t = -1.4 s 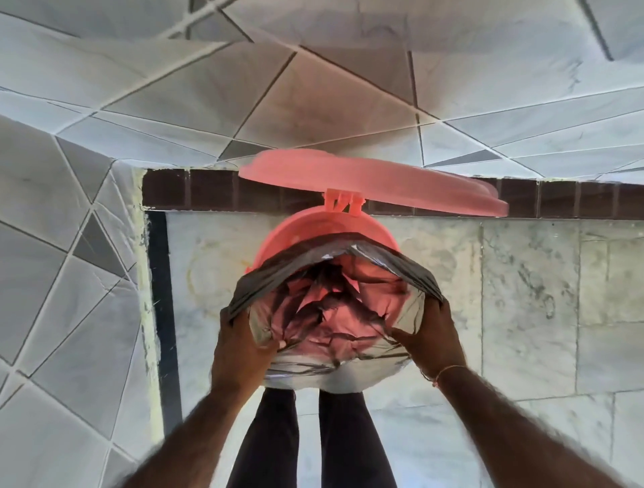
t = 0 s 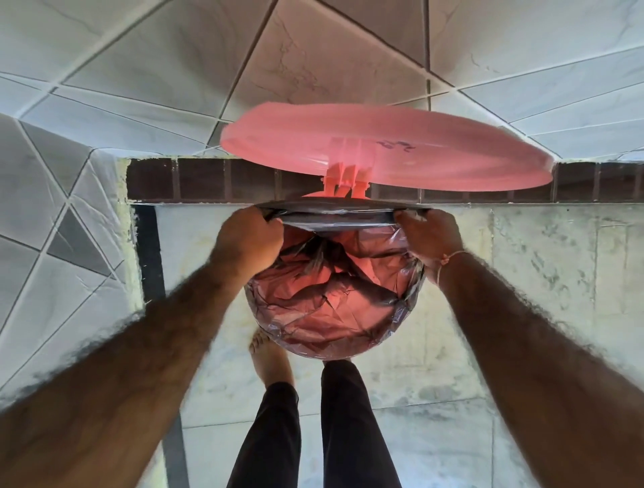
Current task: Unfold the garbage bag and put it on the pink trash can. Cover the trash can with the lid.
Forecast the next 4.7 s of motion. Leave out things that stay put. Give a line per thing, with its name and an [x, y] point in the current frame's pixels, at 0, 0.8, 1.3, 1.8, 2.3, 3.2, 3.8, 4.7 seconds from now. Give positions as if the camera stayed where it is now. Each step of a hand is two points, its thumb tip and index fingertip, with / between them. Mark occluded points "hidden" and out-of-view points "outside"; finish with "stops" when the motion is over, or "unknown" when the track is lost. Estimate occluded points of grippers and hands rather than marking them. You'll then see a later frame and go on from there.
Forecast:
black translucent garbage bag: [334, 280] [327, 273] [329, 278] [332, 279] [332, 281] [335, 306] [335, 306] hidden
pink trash can lid: [384, 147] [384, 147] [384, 147] [384, 147] [384, 147] [384, 147] [381, 249] [315, 284]
pink trash can: [334, 286] [326, 278] [329, 283] [333, 284] [334, 285] [335, 290] [335, 290] [315, 297]
left hand: [275, 216]/[265, 223] [266, 204]/[255, 235] [238, 242]/[242, 268] [239, 271]/[254, 277] [240, 270]/[254, 282] [238, 318]/[258, 322] [240, 221]/[255, 227] [261, 308]/[240, 293]
right hand: [394, 210]/[399, 224] [396, 225]/[399, 235] [413, 270]/[407, 264] [429, 291]/[422, 289] [439, 335]/[424, 302] [397, 363]/[392, 358] [502, 258]/[491, 270] [390, 284]/[393, 257]

